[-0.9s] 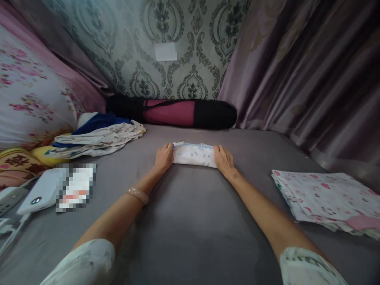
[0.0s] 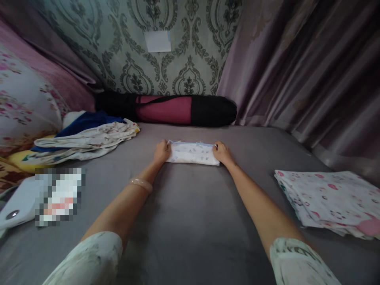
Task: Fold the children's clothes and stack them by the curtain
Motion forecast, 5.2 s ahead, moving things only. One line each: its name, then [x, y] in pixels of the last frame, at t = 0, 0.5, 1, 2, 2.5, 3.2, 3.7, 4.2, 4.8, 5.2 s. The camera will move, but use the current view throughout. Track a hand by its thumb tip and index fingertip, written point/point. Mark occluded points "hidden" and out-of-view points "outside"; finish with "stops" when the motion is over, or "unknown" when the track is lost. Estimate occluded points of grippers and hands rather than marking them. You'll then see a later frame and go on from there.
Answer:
left hand: [170, 143]/[169, 146] [169, 143]/[169, 145] [178, 146]/[177, 143] [189, 151]/[186, 145] [187, 151]/[184, 146] [187, 151]/[184, 145] [188, 150]/[184, 145] [187, 150]/[183, 145] [180, 148]/[176, 144] [176, 149]/[171, 143]
right hand: [215, 146]/[214, 146] [214, 146]/[215, 147] [207, 146]/[206, 144] [192, 154]/[191, 146] [189, 155]/[187, 147] unknown

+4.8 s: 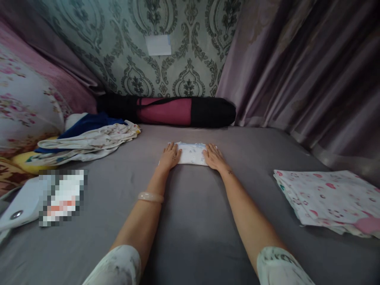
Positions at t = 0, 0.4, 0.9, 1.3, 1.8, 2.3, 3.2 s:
left hand: [180, 149]/[177, 145] [176, 150]/[172, 144] [184, 149]/[179, 143] [184, 151]/[180, 145] [189, 153]/[187, 147] [180, 142]/[180, 139] [160, 140]/[163, 136]
right hand: [205, 151]/[207, 145] [207, 151]/[212, 145] [201, 150]/[203, 143] [201, 152]/[203, 146] [193, 154]/[192, 147] [189, 150]/[190, 145] [168, 150]/[171, 142]

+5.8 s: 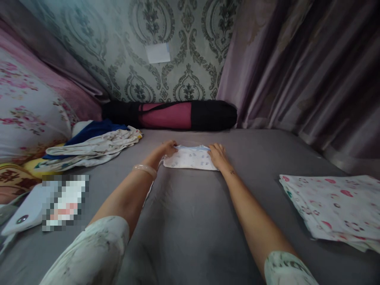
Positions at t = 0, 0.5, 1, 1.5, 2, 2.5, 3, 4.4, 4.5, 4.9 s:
white baby garment with blue trim: [191, 158] [191, 157] [189, 176] [192, 172] [190, 182] stops
right hand: [209, 151]/[207, 147] [212, 149]/[210, 149] [218, 162]/[214, 161] [224, 170]/[215, 167] [225, 192]/[213, 190] [205, 181]/[198, 171] [192, 180]/[190, 168] [196, 176]/[195, 164] [197, 174]/[197, 162] [199, 175]/[200, 166]

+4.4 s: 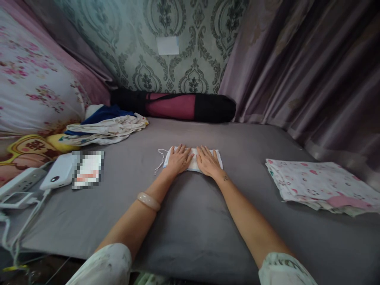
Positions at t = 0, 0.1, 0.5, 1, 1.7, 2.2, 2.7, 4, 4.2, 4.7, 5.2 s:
left hand: [193, 155]/[191, 149] [192, 154]/[190, 148] [190, 155]/[188, 150] [186, 153]/[184, 147] [181, 151]/[180, 147] [172, 145]/[174, 142] [170, 144]/[173, 142] [158, 140]/[164, 141] [161, 140]/[166, 142] [184, 152]/[186, 144] [191, 159]/[192, 151]
right hand: [198, 156]/[197, 148] [200, 154]/[199, 146] [200, 156]/[201, 149] [206, 153]/[207, 146] [205, 154]/[208, 148] [190, 154]/[192, 148] [186, 153]/[189, 147] [165, 154]/[170, 147] [166, 154]/[170, 147] [192, 154]/[192, 146] [194, 158]/[194, 150]

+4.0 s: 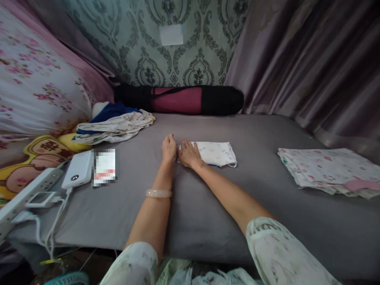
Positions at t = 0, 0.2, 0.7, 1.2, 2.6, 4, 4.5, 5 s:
white baby garment with blue trim: [207, 154] [207, 154] [207, 154] [207, 154] [207, 154] [204, 153] [205, 153] [244, 150]
left hand: [171, 135]/[175, 136] [173, 135]/[177, 136] [197, 145]/[198, 138] [205, 152]/[204, 145] [196, 147]/[194, 142] [185, 148]/[180, 152] [188, 151]/[182, 150] [231, 145]/[225, 145]
right hand: [178, 148]/[181, 142] [179, 148]/[181, 141] [205, 147]/[204, 140] [207, 152]/[205, 144] [218, 147]/[220, 141] [225, 150]/[226, 152] [226, 152]/[228, 154] [269, 147]/[272, 148]

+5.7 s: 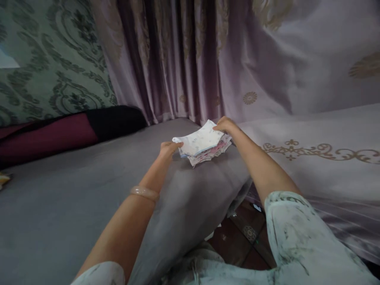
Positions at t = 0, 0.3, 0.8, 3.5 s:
white baby garment with blue trim: [199, 141] [206, 138] [209, 137] [186, 148]
right hand: [214, 129]/[216, 129] [219, 127]/[222, 125] [222, 126]/[224, 122] unknown

